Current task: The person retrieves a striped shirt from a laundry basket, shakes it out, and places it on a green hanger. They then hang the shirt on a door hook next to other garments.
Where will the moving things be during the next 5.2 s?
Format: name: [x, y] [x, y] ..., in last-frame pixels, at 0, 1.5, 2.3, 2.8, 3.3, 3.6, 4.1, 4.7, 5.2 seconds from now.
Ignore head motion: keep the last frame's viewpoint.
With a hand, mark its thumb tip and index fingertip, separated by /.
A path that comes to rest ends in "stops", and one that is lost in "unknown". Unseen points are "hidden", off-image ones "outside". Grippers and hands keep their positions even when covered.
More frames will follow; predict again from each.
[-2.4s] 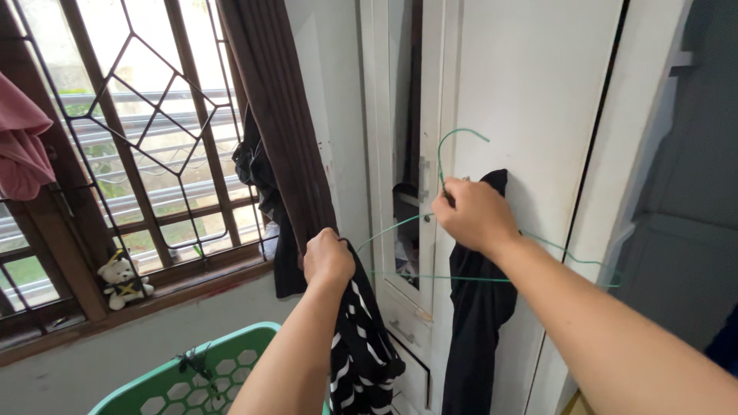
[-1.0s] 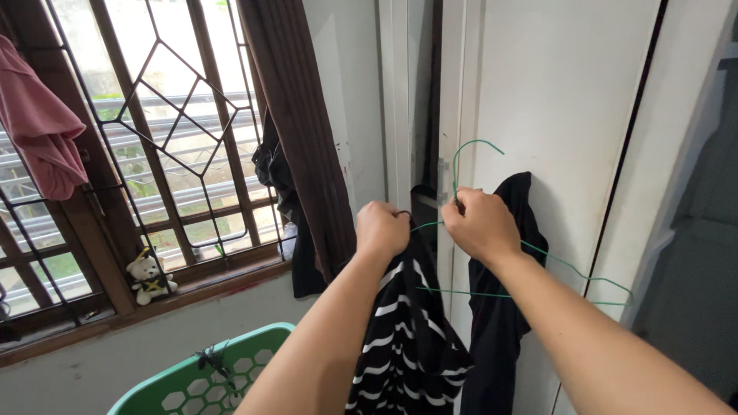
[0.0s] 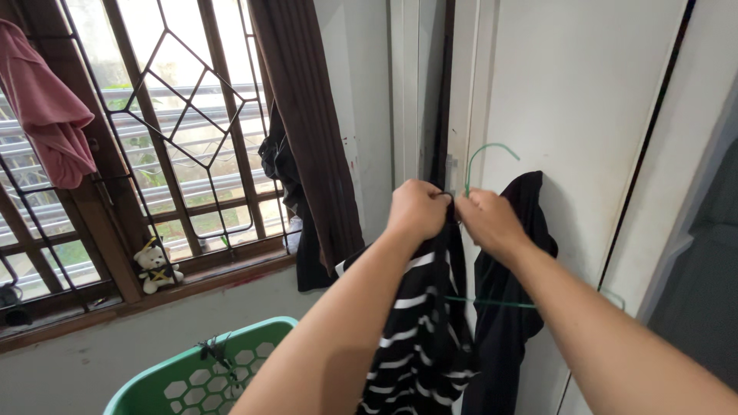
black and white striped shirt: [417, 329] [417, 324] [451, 318] [424, 323] [397, 321] [395, 316] [399, 307] [393, 304] [399, 321]
green wire hanger: [470, 242] [473, 235] [502, 232] [457, 215] [425, 215] [431, 206] [441, 182] [431, 177] [393, 196]
left hand: [448, 197]/[441, 199] [458, 212]/[450, 216] [490, 219]/[479, 224] [437, 219]/[440, 216] [404, 220]/[405, 219] [413, 208]/[412, 209] [421, 175]/[416, 180] [409, 169]/[404, 175] [366, 193]/[362, 195]
right hand: [462, 199]/[462, 219] [467, 189]/[470, 207] [518, 181]/[505, 194] [479, 213]/[475, 193] [492, 228]/[491, 215] [468, 279]/[461, 276] [470, 301]/[465, 305] [454, 297]/[448, 297] [492, 261]/[486, 261]

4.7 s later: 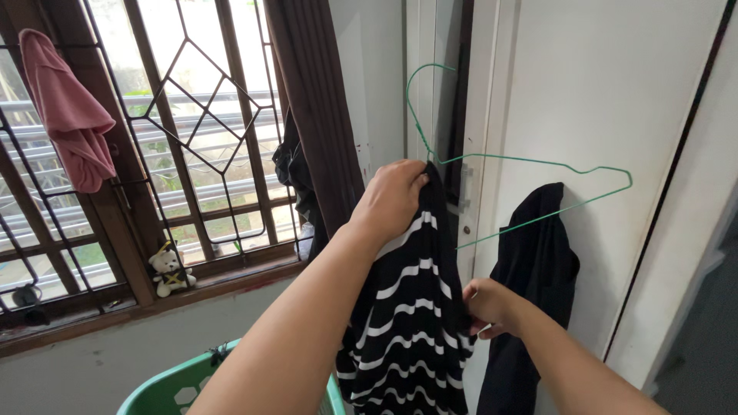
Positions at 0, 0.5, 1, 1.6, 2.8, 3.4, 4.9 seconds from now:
black and white striped shirt: [406, 311] [411, 329] [418, 337] [430, 338] [460, 334] [479, 337] [498, 346]
green wire hanger: [447, 182] [407, 201] [389, 226] [408, 233] [455, 221] [477, 230] [505, 237]
left hand: [425, 174]/[420, 180] [380, 197]/[376, 199] [361, 225]/[358, 231] [372, 239]/[384, 233] [434, 218]/[430, 222] [454, 224]/[459, 216] [463, 243]/[469, 229]
right hand: [468, 306]/[462, 306] [509, 270]/[502, 270] [509, 259]/[508, 261] [520, 231]/[519, 232] [488, 212]/[480, 211] [483, 228]/[496, 241] [472, 238]/[502, 245]

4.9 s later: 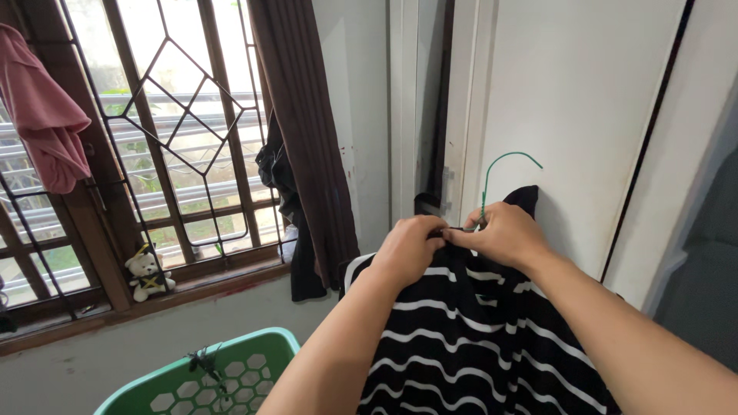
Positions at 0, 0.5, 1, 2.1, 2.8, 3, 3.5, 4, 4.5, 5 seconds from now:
black and white striped shirt: [473, 340] [469, 336] [480, 328] [460, 312] [475, 330] [462, 330] [462, 334] [466, 339] stops
green wire hanger: [479, 236] [489, 236] [497, 224] [507, 204] [525, 245] [526, 240] [485, 240] [461, 239] [453, 246] [454, 244]
left hand: [440, 243]/[446, 229] [364, 319]/[354, 297] [370, 315]/[379, 319] [396, 362]/[397, 368] [325, 297]/[320, 303] [268, 262]/[271, 272] [367, 230]/[361, 231] [439, 253]/[453, 245] [418, 292]/[418, 283] [427, 288]/[424, 275]
right hand: [448, 238]/[476, 244] [456, 230]/[498, 240] [462, 216]/[513, 225] [469, 189]/[521, 197] [492, 233]/[530, 247] [497, 228]/[533, 238] [458, 225]/[479, 234] [435, 232]/[448, 239] [432, 246]/[443, 247] [433, 243]/[443, 244]

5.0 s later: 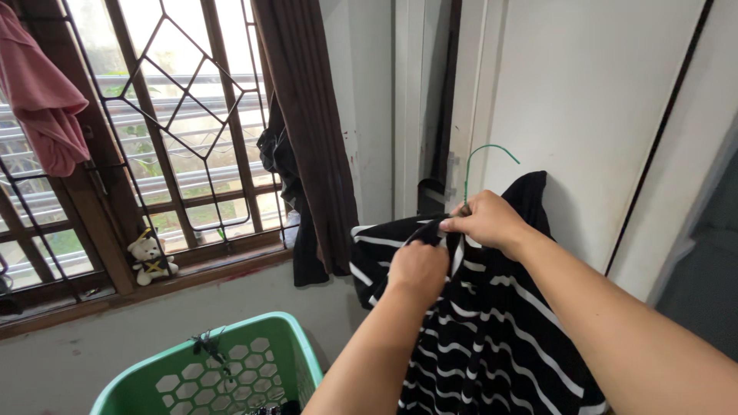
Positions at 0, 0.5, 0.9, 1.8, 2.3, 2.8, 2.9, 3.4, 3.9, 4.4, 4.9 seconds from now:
black and white striped shirt: [479, 323] [481, 322] [475, 324] [482, 330] [485, 323] [485, 321] [486, 319] [486, 323] [487, 318] [493, 314] [508, 320]
green wire hanger: [465, 228] [464, 230] [455, 229] [463, 233] [481, 230] [499, 240] [496, 238] [497, 242] [516, 242] [537, 236] [544, 236]
left hand: [437, 272]/[433, 260] [441, 276]/[437, 272] [433, 290]/[429, 295] [446, 300]/[439, 303] [453, 270]/[453, 281] [419, 212]/[418, 222] [412, 207]/[410, 215] [421, 186]/[425, 194] [415, 166]/[419, 171] [365, 211]/[360, 214] [378, 287]/[385, 283]
right hand: [444, 227]/[453, 229] [441, 228]/[448, 234] [434, 228]/[443, 235] [439, 233]/[448, 240] [458, 226]/[470, 235] [474, 232]/[488, 244] [472, 231]/[485, 240] [476, 229]/[484, 239] [497, 221]/[495, 242] [518, 215]/[521, 237] [525, 217]/[533, 240]

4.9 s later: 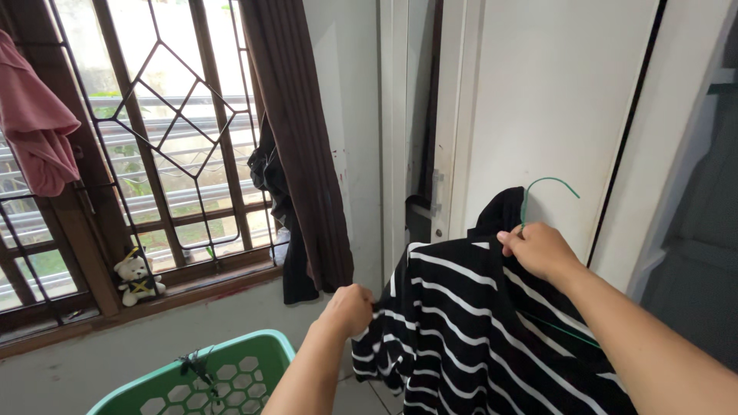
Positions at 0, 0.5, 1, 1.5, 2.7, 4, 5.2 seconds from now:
black and white striped shirt: [490, 334] [507, 326] [529, 300] [514, 295] [490, 310] [480, 297] [463, 277]
green wire hanger: [521, 251] [550, 226] [565, 181] [545, 181] [510, 202] [489, 188] [443, 141]
left hand: [364, 305]/[371, 301] [328, 307]/[320, 297] [381, 289]/[365, 269] [412, 255]/[404, 235] [439, 222]/[458, 200] [429, 184]/[429, 186] [382, 153]/[383, 152]
right hand: [503, 234]/[511, 256] [532, 207]/[541, 228] [540, 160]/[553, 183] [520, 161]/[539, 187] [482, 189]/[505, 212] [529, 221]/[526, 218] [600, 165]/[595, 163]

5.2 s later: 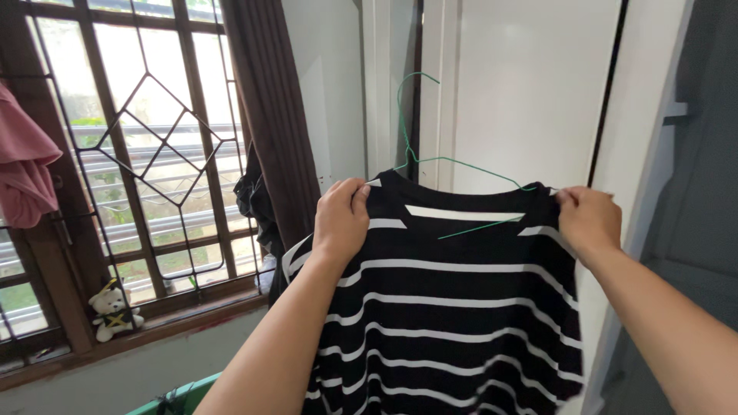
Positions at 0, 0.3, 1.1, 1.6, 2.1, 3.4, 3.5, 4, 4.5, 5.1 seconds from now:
black and white striped shirt: [444, 305] [439, 313] [439, 324] [444, 314] [455, 319] [468, 343] [474, 343] [441, 330] [395, 299] [375, 290]
green wire hanger: [421, 175] [418, 180] [430, 197] [446, 185] [450, 189] [438, 214] [438, 216] [410, 199] [360, 162] [349, 143]
left hand: [364, 187]/[365, 186] [366, 188]/[367, 189] [382, 201]/[380, 202] [342, 214]/[343, 215] [358, 226]/[362, 211] [488, 210]/[423, 194] [490, 209]/[423, 195] [448, 196]/[399, 176] [396, 158]/[344, 139] [386, 140]/[334, 117]
right hand: [563, 196]/[559, 194] [526, 183]/[526, 184] [485, 198]/[474, 193] [500, 187]/[493, 184] [507, 190]/[498, 187] [489, 218]/[483, 218] [489, 221]/[483, 224] [485, 224]/[479, 215] [491, 275]/[493, 274] [456, 313]/[449, 310]

